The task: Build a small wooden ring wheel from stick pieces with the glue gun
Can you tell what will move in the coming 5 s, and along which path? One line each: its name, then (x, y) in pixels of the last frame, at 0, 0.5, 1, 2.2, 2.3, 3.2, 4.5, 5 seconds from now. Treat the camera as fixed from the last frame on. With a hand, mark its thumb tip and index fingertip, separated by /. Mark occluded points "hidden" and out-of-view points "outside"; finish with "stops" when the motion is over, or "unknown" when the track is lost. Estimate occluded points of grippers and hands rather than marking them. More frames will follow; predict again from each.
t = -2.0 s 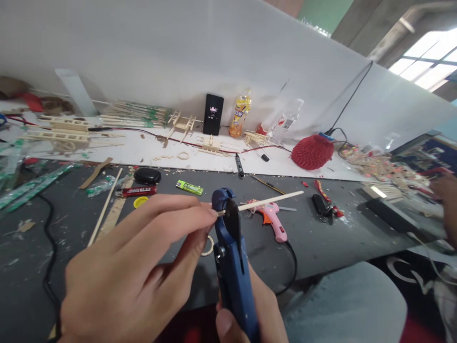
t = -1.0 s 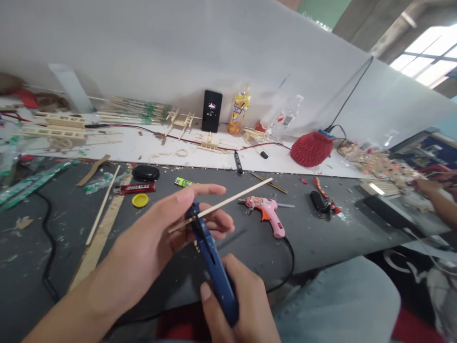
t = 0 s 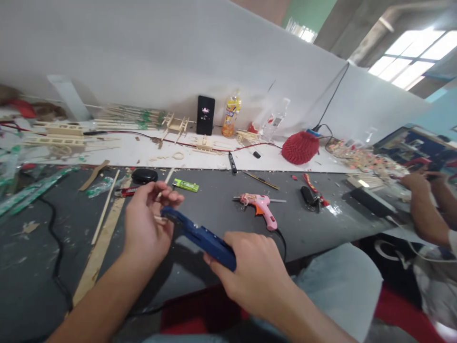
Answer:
blue hand cutter: (201, 238) (283, 175) (278, 176) (277, 180) stops
long wooden stick: (165, 184) (178, 187) (185, 190) (169, 191) stops
left hand: (152, 171)/(163, 177) (185, 191)/(181, 197) (185, 202)/(185, 200) (197, 241)/(196, 224) (196, 244)/(197, 227) (199, 243)/(199, 233) (195, 242)/(202, 231) (198, 242)/(202, 231)
right hand: (212, 256)/(223, 265) (279, 180)/(289, 177) (273, 177)/(278, 169) (212, 231)/(206, 238) (209, 234)/(203, 242) (219, 227)/(214, 235) (207, 232)/(208, 248) (207, 232)/(208, 243)

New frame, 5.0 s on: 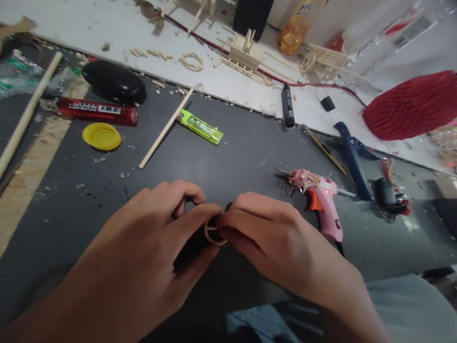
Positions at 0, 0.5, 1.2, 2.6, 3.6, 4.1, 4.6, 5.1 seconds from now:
short wooden stick piece: (214, 229) (218, 228) (211, 228) (211, 225) (211, 223) (212, 223) (213, 224) (219, 245)
small wooden ring: (216, 230) (218, 228) (213, 230) (213, 229) (212, 228) (213, 228) (213, 228) (217, 249)
left hand: (208, 236)/(219, 217) (207, 234)/(221, 218) (203, 232)/(221, 219) (206, 235)/(216, 223) (203, 233)/(215, 221) (206, 235)/(218, 221) (206, 236)/(218, 220) (221, 247)/(214, 237)
right hand: (227, 224)/(226, 243) (241, 229)/(230, 244) (226, 223)/(223, 244) (230, 225)/(225, 254) (229, 221)/(224, 240) (230, 221)/(224, 239) (228, 224)/(222, 239) (232, 244)/(219, 271)

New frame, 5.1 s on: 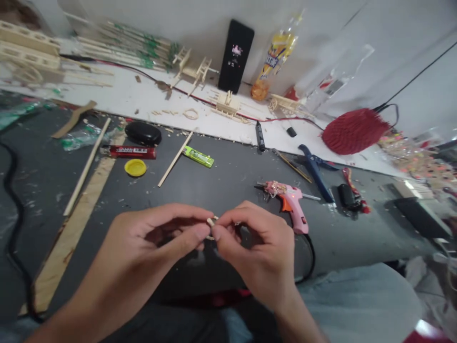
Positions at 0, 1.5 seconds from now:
short wooden stick piece: (211, 224) (133, 119)
small wooden ring: (211, 232) (228, 256)
left hand: (212, 222)/(208, 221) (166, 120)/(152, 139)
right hand: (219, 224)/(212, 236) (321, 183)/(307, 213)

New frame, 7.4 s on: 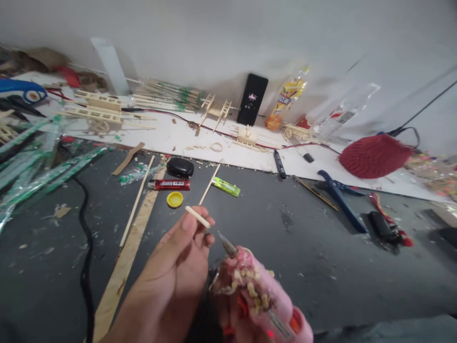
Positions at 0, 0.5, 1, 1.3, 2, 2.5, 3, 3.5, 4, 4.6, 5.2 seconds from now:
short wooden stick piece: hidden (213, 223) (245, 252) (242, 255) (271, 258) (256, 253) (252, 257) (253, 256) (251, 258) (247, 256) (247, 255)
small wooden ring: hidden (255, 271) (262, 272) (255, 269) (248, 262) stops
pink glue gun: hidden (335, 246) (325, 239) stops

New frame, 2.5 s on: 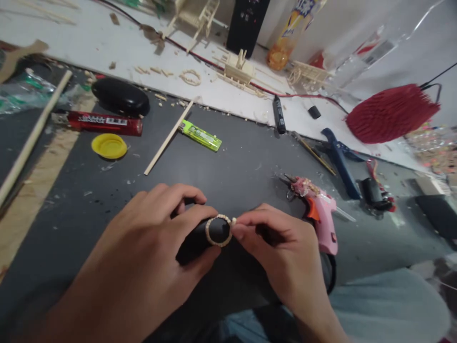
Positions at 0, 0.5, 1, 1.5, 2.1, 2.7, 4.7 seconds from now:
short wooden stick piece: (233, 223) (227, 226) (228, 226) (225, 227) (220, 225) (221, 224) (219, 228)
left hand: (214, 230)/(217, 222) (210, 230)/(220, 229) (210, 230)/(221, 227) (207, 233)/(225, 220) (204, 233)/(220, 225) (204, 231)/(222, 224) (210, 238)/(211, 221)
right hand: (232, 224)/(227, 234) (230, 227)/(223, 234) (229, 227)/(224, 236) (228, 230)/(222, 237) (228, 229)/(219, 236) (229, 227)/(221, 235) (250, 231)/(236, 230)

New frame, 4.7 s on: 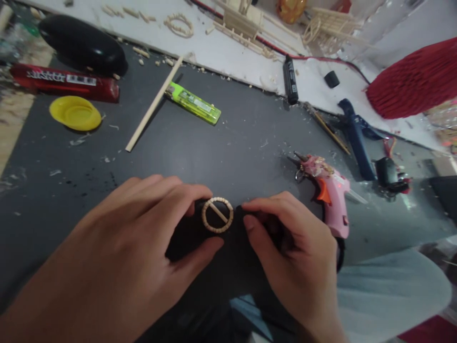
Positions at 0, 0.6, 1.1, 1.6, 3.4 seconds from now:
short wooden stick piece: (218, 212) (224, 217) (237, 247) (236, 248) (236, 239)
small wooden ring: (218, 214) (223, 220) (236, 251) (236, 253) (236, 245)
left hand: (209, 223)/(210, 204) (215, 223)/(220, 215) (224, 255)/(222, 242) (223, 255)/(222, 243) unknown
right hand: (254, 215)/(238, 214) (251, 217)/(242, 212) (248, 247)/(248, 247) (253, 246)/(248, 259) outside

